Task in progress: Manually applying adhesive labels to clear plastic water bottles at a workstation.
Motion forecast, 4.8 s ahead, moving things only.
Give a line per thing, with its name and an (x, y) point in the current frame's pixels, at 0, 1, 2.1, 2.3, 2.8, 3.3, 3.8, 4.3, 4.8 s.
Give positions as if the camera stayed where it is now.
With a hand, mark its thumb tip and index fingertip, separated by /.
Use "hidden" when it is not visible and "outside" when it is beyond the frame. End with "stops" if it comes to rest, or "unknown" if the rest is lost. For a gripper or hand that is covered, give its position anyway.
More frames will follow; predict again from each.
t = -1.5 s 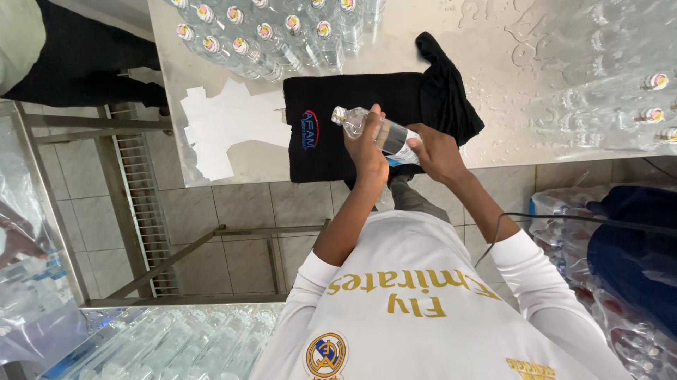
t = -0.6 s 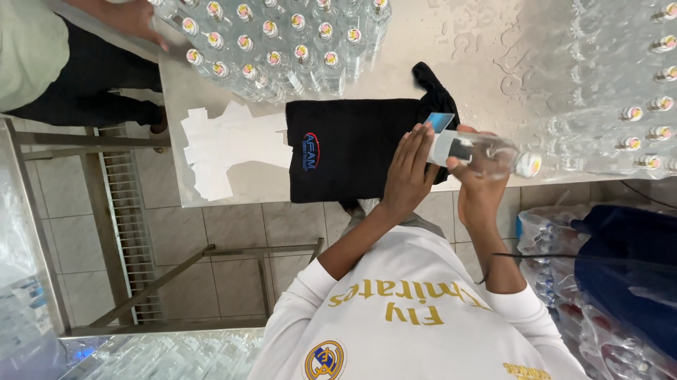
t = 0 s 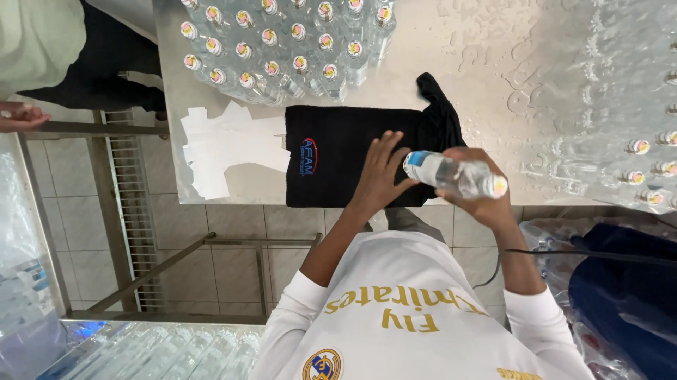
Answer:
clear plastic water bottle: hidden hidden (434, 156) (380, 163) (344, 169) (399, 142) (361, 141) (366, 153) (356, 152)
blue and white adhesive label: hidden hidden hidden hidden hidden hidden outside outside (441, 128)
left hand: (418, 180)/(405, 151) (487, 140)/(491, 127) (385, 179)/(390, 175) (364, 182)/(362, 175) (365, 170)/(320, 163) (409, 148)/(370, 126) (375, 156)/(342, 141) (364, 156)/(339, 145) (364, 135)/(381, 124)
right hand: (431, 193)/(450, 154) (506, 116)/(516, 90) (436, 106)/(452, 125) (420, 88)/(435, 124) (613, 132)/(600, 149) outside outside outside (480, 150)/(487, 141)

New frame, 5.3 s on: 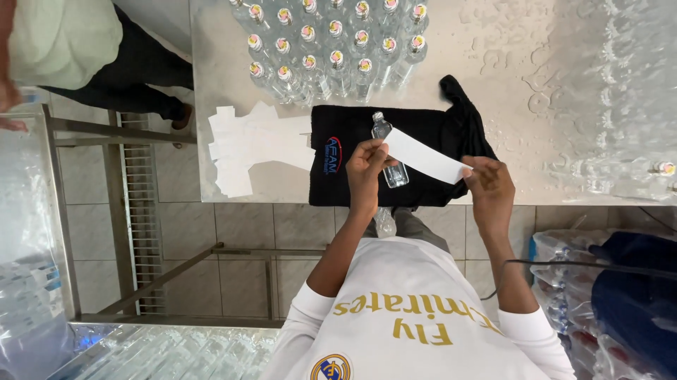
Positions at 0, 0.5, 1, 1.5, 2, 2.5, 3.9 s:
blue and white adhesive label: (426, 158) (421, 188) (425, 163) (420, 181) (417, 191) (417, 191) (449, 144)
left hand: (386, 147)/(385, 142) (407, 166)/(408, 159) (378, 154)/(377, 152) (413, 162)/(414, 156) (421, 177)/(416, 165) (425, 174)/(423, 168) (269, 141)/(253, 144)
right hand: (464, 171)/(474, 162) (407, 174)/(413, 157) (454, 177)/(455, 183) (439, 168)/(439, 159) (429, 180)/(421, 183) (429, 179)/(423, 182) (477, 156)/(477, 153)

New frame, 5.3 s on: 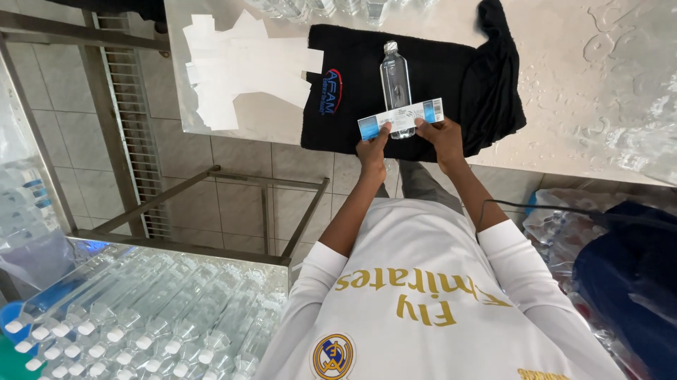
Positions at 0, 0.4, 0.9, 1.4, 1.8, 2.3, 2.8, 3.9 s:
clear plastic water bottle: (397, 90) (397, 90) (397, 90) (395, 87) (385, 89) (372, 116) (386, 130) (499, 142)
blue and white adhesive label: (401, 118) (400, 120) (400, 120) (397, 117) (412, 119) (412, 117) (416, 143) (452, 131)
left hand: (391, 123)/(383, 126) (392, 124)/(383, 127) (393, 123)/(384, 125) (392, 119)/(386, 124) (363, 135)/(343, 106) (366, 84)/(348, 80) (392, 97)/(370, 84) (461, 140)/(456, 105)
right hand: (412, 120)/(416, 118) (413, 120)/(416, 119) (413, 120)/(417, 120) (395, 125)/(418, 117) (408, 140)/(430, 103) (395, 152)/(409, 123) (413, 132)/(411, 116) (450, 152)/(490, 116)

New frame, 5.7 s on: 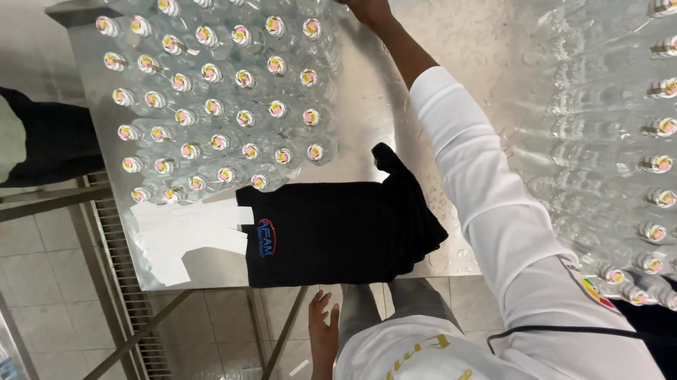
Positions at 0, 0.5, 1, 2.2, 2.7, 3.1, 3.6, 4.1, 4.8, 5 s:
clear plastic water bottle: hidden hidden hidden (304, 258) (291, 246) (327, 242) (284, 244) (289, 288) stops
blue and white adhesive label: hidden hidden hidden hidden hidden hidden (380, 285) (343, 284) (331, 332) (328, 333)
left hand: (335, 307)/(332, 295) (334, 300)/(341, 290) (324, 272)/(331, 301) (338, 268)/(294, 252) (311, 251)/(273, 245) (339, 246)/(313, 236) (307, 253)/(279, 241) (301, 279)/(303, 262) (313, 325)/(314, 307) (315, 324)/(317, 311)

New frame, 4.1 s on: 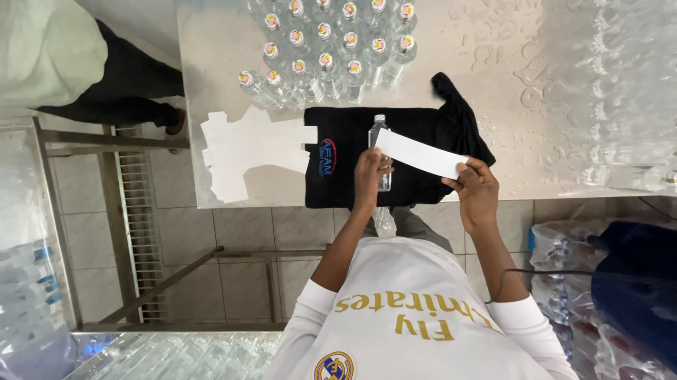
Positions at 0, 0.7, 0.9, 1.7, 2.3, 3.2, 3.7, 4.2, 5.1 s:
blue and white adhesive label: (421, 155) (425, 168) (420, 174) (398, 168) (396, 183) (373, 166) (384, 172) stops
left hand: (380, 155)/(376, 149) (406, 168)/(405, 157) (408, 167)/(408, 160) (393, 161)/(393, 153) (389, 169)/(392, 155) (361, 168)/(368, 165) (378, 177)/(373, 178) (374, 178)/(369, 186) (374, 182)/(371, 192)
right hand: (462, 166)/(462, 162) (413, 174)/(420, 153) (412, 176)/(415, 162) (427, 161)/(427, 152) (393, 171)/(392, 166) (402, 189)/(389, 189) (413, 186)/(406, 176) (389, 174)/(396, 176) (390, 174)/(396, 173)

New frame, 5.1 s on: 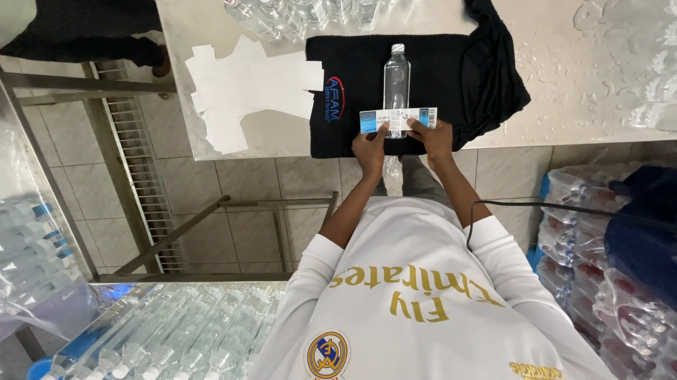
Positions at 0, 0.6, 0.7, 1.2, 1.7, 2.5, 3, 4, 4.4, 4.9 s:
clear plastic water bottle: (397, 91) (397, 91) (397, 91) (402, 90) (395, 117) (421, 120) (540, 100) outside outside outside
blue and white adhesive label: (398, 119) (397, 118) (398, 119) (401, 114) (420, 128) (435, 140) (473, 78) (504, 26) hidden hidden
left hand: (387, 126)/(383, 137) (385, 127)/(381, 134) (383, 123)/(377, 125) (382, 112)/(369, 112) (389, 87)/(378, 84) (437, 89)/(409, 67) (476, 130)/(476, 95) (408, 127)/(404, 110) (372, 161)/(364, 152) (395, 147)/(406, 146)
right hand: (407, 116)/(413, 116) (407, 119)/(412, 118) (404, 121)/(411, 118) (406, 131)/(432, 109) (423, 146)/(456, 105) (440, 130)/(448, 108) (513, 97)/(532, 83) (506, 21)/outside outside outside

